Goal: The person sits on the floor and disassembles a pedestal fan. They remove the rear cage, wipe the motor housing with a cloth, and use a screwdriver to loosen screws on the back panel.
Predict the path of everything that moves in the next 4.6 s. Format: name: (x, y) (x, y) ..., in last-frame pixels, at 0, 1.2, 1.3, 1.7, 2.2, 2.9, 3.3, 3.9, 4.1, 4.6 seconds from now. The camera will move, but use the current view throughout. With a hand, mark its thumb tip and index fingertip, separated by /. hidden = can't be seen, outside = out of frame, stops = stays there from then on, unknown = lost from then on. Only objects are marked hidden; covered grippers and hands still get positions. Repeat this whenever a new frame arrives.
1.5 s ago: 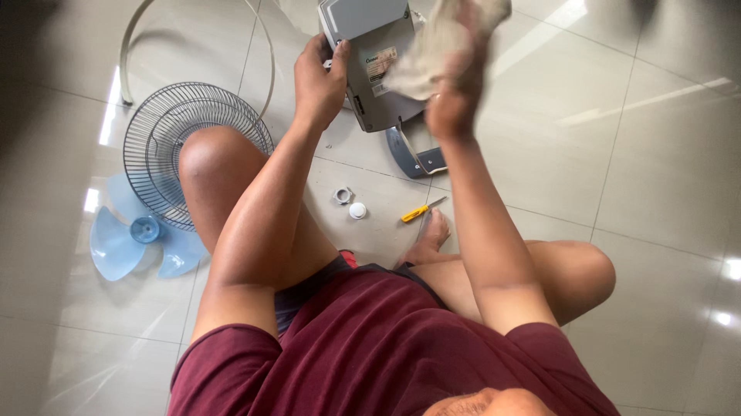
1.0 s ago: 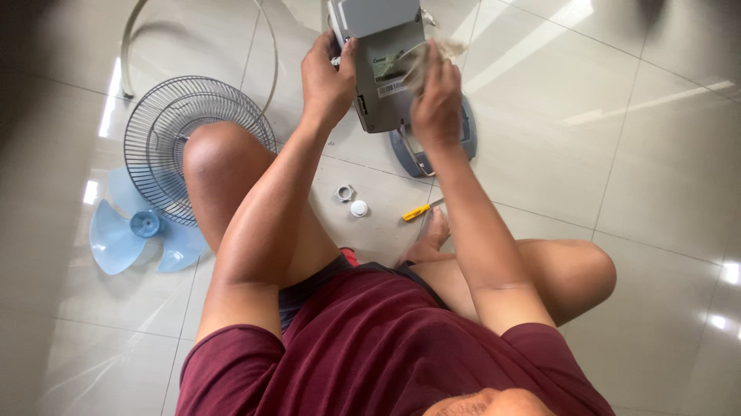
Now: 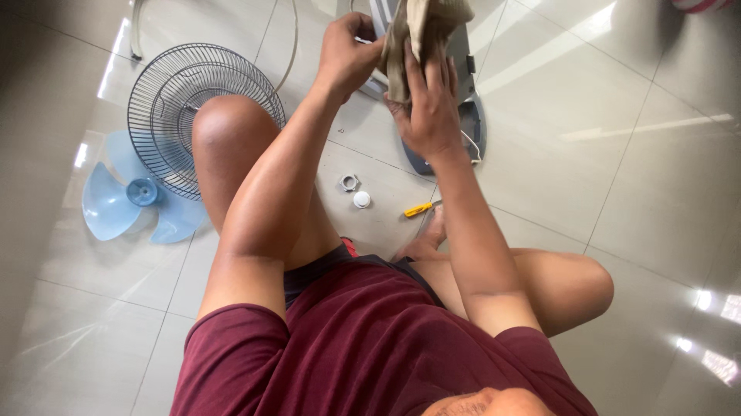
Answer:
gray fan body with base and motor: (426, 52) (421, 48) (418, 51) (407, 55) (406, 55) (407, 53) (405, 54) (405, 75) (405, 81) (417, 67)
beige cloth: (417, 29) (507, 36) (477, 38) (450, 44) (444, 62) (456, 101) (440, 92) (481, 181) (479, 198) (479, 198)
left hand: (394, 34)/(375, 40) (387, 30)/(376, 21) (382, 25)/(372, 14) (396, 41)/outside (393, 33)/(366, 5) stops
right hand: (392, 88)/(410, 49) (516, 52)/(519, 41) (490, 31)/(479, 23) (444, 27)/(448, 46) (439, 48)/(450, 76) (455, 83)/(453, 106) (446, 82)/(446, 91) (487, 167)/(496, 176) (467, 194)/(481, 206) (417, 205)/(425, 212)

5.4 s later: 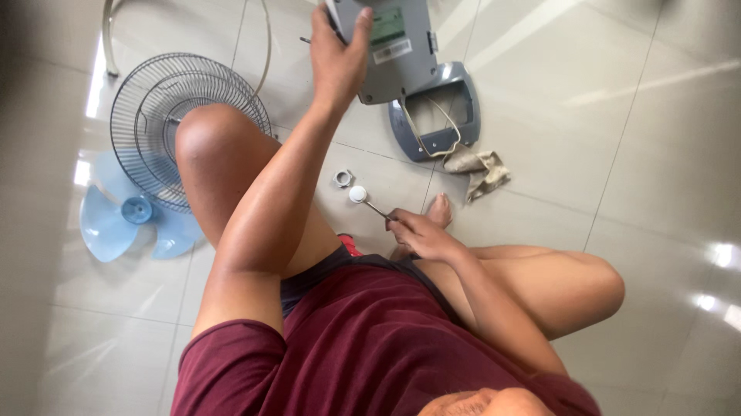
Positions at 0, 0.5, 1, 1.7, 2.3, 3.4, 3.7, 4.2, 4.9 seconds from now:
gray fan body with base and motor: (388, 39) (389, 34) (406, 45) (414, 55) (412, 56) stops
yellow-handled screwdriver: (390, 218) (426, 80) (432, 98) (430, 99) (427, 95) (404, 88) (414, 86) (408, 92) (406, 97)
left hand: (366, 14)/(343, 6) (364, 36)/(335, 9) (391, 63)/(346, 20) (403, 79)/(366, 50) (403, 81)/(367, 49) stops
right hand: (397, 220)/(391, 218) (424, 91)/(420, 64) (423, 99)/(422, 85) (423, 101)/(421, 87) (426, 94)/(425, 95) (404, 94)/(410, 86) (411, 96)/(434, 93) (413, 108)/(414, 78) (411, 106)/(410, 83)

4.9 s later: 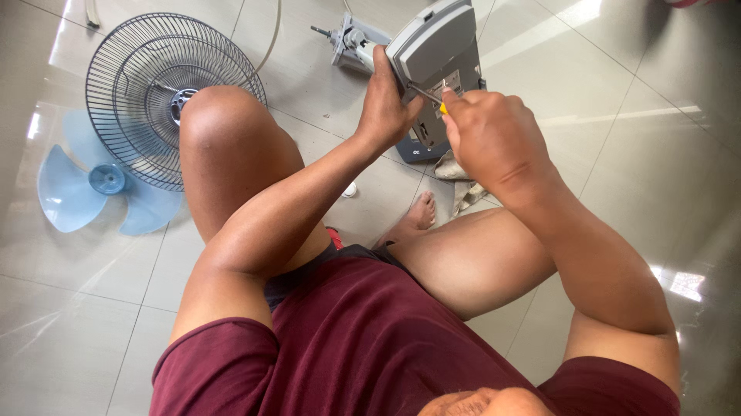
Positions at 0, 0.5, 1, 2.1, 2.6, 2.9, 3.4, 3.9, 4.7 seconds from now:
yellow-handled screwdriver: (442, 106) (443, 102) (449, 109) (458, 111) (453, 115) (447, 115) (449, 115) (457, 109) (453, 114)
right hand: (446, 117)/(447, 93) (450, 117)/(438, 95) (451, 119)/(461, 107) (458, 112)/(469, 113) (450, 120)/(463, 126) (452, 122)/(460, 112) (444, 128)/(463, 103) (452, 112)/(457, 118) (454, 118)/(457, 110)

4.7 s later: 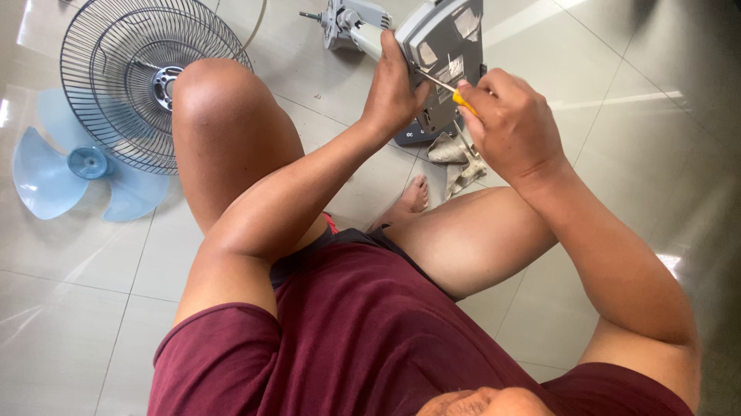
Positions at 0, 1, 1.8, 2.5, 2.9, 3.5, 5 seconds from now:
yellow-handled screwdriver: (459, 96) (462, 90) (463, 85) (463, 85) (454, 88) (457, 87) (469, 84)
right hand: (459, 101)/(462, 92) (467, 87)/(474, 58) (464, 105)/(461, 88) (461, 82)/(474, 90) (461, 102)/(464, 84) (459, 98)/(463, 83) (471, 91)/(483, 56)

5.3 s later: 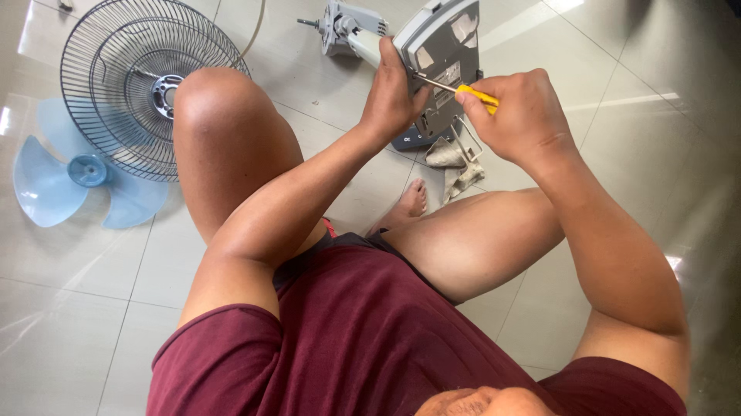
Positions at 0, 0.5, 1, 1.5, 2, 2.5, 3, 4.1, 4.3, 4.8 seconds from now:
right hand: (459, 94)/(468, 92) (464, 103)/(463, 84) (469, 98)/(474, 66) (460, 111)/(473, 102) (465, 103)/(470, 97) (472, 106)/(467, 92) (473, 96)/(477, 114) (463, 115)/(469, 94) (467, 105)/(460, 99) (457, 107)/(465, 93)

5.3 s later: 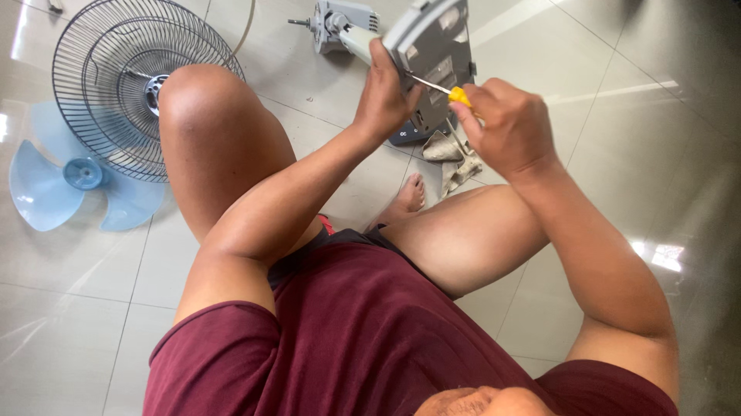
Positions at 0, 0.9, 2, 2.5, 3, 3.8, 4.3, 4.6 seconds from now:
gray fan body with base and motor: (431, 55) (429, 54) (428, 54) (430, 52) (427, 52) (439, 55) (445, 64) (448, 69)
yellow-handled screwdriver: (456, 95) (454, 92) (452, 88) (451, 88) (445, 87) (467, 105) (485, 110) (469, 123)
left hand: (422, 81)/(389, 41) (420, 77)/(388, 39) (419, 77)/(387, 38) (418, 79)/(388, 39) (415, 74)/(385, 35) (410, 70)/(391, 22) (409, 74)/(396, 30) (411, 76)/(399, 30)
right hand: (452, 105)/(462, 90) (454, 104)/(456, 89) (451, 102)/(457, 87) (448, 99)/(458, 84) (451, 101)/(447, 93) (477, 109)/(473, 98) (487, 116)/(478, 100) (470, 126)/(465, 113)

